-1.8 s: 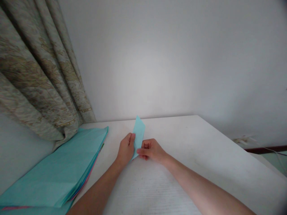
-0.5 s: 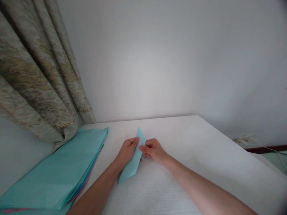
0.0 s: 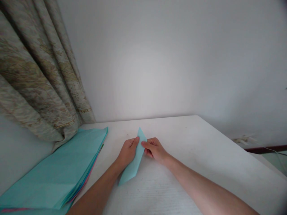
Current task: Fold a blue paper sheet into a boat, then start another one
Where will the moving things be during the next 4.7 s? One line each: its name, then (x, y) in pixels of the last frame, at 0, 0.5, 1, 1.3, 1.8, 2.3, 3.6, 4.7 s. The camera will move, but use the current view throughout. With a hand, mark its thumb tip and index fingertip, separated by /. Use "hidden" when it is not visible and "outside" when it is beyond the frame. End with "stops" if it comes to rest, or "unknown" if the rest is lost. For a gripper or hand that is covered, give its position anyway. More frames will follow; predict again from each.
light blue paper boat: (136, 159) (135, 164) (135, 167) (136, 168) (136, 164) (139, 153) (134, 133) (136, 134)
left hand: (140, 137)/(140, 149) (142, 139)/(144, 149) (144, 142)/(142, 151) (144, 141)/(141, 151) (140, 138)/(139, 147) (142, 139)/(141, 148) (135, 135)/(135, 143) (128, 131)/(125, 130)
right hand: (142, 142)/(146, 153) (143, 141)/(149, 150) (143, 139)/(147, 148) (144, 138)/(148, 147) (141, 142)/(147, 150) (142, 140)/(145, 148) (133, 155)/(141, 164) (150, 132)/(151, 133)

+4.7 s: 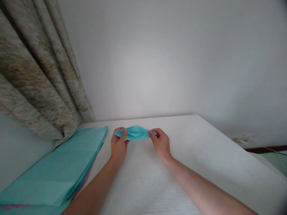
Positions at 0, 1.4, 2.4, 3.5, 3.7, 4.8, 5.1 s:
light blue paper boat: (135, 133) (141, 143) (140, 131) (176, 119) (177, 115) stops
left hand: (127, 129)/(125, 128) (139, 139)/(140, 133) (134, 133)/(131, 131) (139, 138)/(136, 133) (139, 138)/(137, 134) stops
right hand: (150, 131)/(151, 132) (144, 140)/(146, 144) (144, 139)/(141, 136) (175, 123)/(174, 121) (181, 120)/(179, 118) (179, 121)/(179, 113) (177, 118)/(179, 114)

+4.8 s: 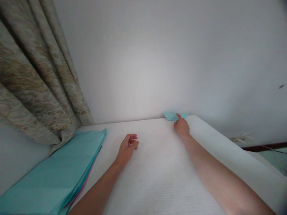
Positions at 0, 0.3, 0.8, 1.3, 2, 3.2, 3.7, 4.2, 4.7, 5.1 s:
light blue paper sheet: (58, 171) (58, 171) (58, 171) (58, 171) (58, 171) (58, 171) (58, 171) (56, 172) (54, 173) (62, 166)
left hand: (138, 141)/(137, 137) (138, 141)/(137, 137) (138, 141)/(137, 137) (139, 141)/(137, 137) (142, 146)/(142, 141) (129, 139)/(133, 137) (100, 142)/(98, 140) (101, 141)/(96, 141) (99, 140)/(95, 142) (114, 132)/(115, 134)
right hand: (177, 122)/(177, 114) (175, 119)/(176, 115) (174, 117)/(176, 115) (175, 118)/(177, 112) (159, 138)/(158, 135) (145, 143)/(142, 143) (146, 142)/(142, 142) (146, 142)/(142, 142) (146, 142)/(142, 142) (139, 141)/(137, 139)

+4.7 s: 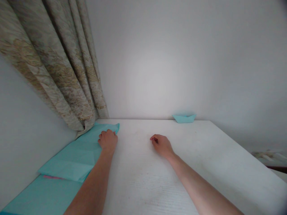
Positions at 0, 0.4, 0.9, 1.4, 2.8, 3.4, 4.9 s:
light blue paper sheet: (83, 152) (91, 147) (130, 135) (147, 137) (150, 138) (149, 135) (147, 140)
left hand: (113, 133)/(110, 134) (127, 128)/(127, 129) (148, 140)/(151, 139) (150, 151)/(151, 141) (135, 130)/(135, 131) (134, 131)/(134, 129) (132, 131)/(132, 129)
right hand: (155, 141)/(151, 141) (148, 138)/(146, 137) (153, 135)/(151, 138) unknown

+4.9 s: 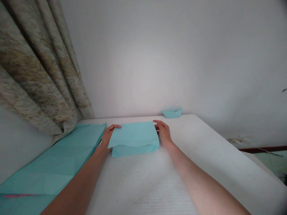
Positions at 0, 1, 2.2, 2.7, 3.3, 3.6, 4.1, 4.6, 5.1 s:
light blue paper sheet: (134, 137) (134, 132) (138, 147) (141, 147) (140, 146) (144, 141) (145, 145) stops
left hand: (120, 130)/(120, 128) (123, 129)/(123, 129) (131, 137)/(137, 134) (137, 143)/(138, 134) (130, 137)/(129, 133) (131, 136)/(127, 135) (128, 136)/(124, 135) (134, 140)/(136, 133) (146, 159)/(147, 140)
right hand: (157, 121)/(153, 121) (152, 128)/(148, 122) (129, 160)/(127, 148) (140, 140)/(146, 130) (131, 152)/(136, 140) (137, 145)/(143, 134) (125, 158)/(130, 140) (142, 138)/(144, 129) (146, 134)/(147, 126)

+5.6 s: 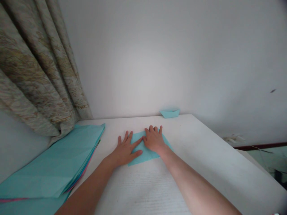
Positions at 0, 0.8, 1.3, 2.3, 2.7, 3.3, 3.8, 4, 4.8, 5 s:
light blue paper sheet: (145, 147) (142, 150) (148, 155) (141, 148) (138, 144) (133, 147) (133, 148) (132, 149) (129, 155) (133, 157)
left hand: (142, 151)/(141, 138) (132, 134)/(131, 134) (138, 137)/(137, 142) (128, 131)/(129, 132) (123, 130)/(124, 132) (144, 155)/(145, 139) (144, 162)/(144, 138) unknown
right hand: (144, 136)/(145, 130) (142, 131)/(142, 131) (136, 134)/(135, 136) (147, 129)/(144, 131) (152, 129)/(151, 130) (146, 140)/(151, 128) (150, 151)/(154, 127) (151, 136)/(160, 123) (147, 137)/(147, 126) (141, 145)/(142, 134)

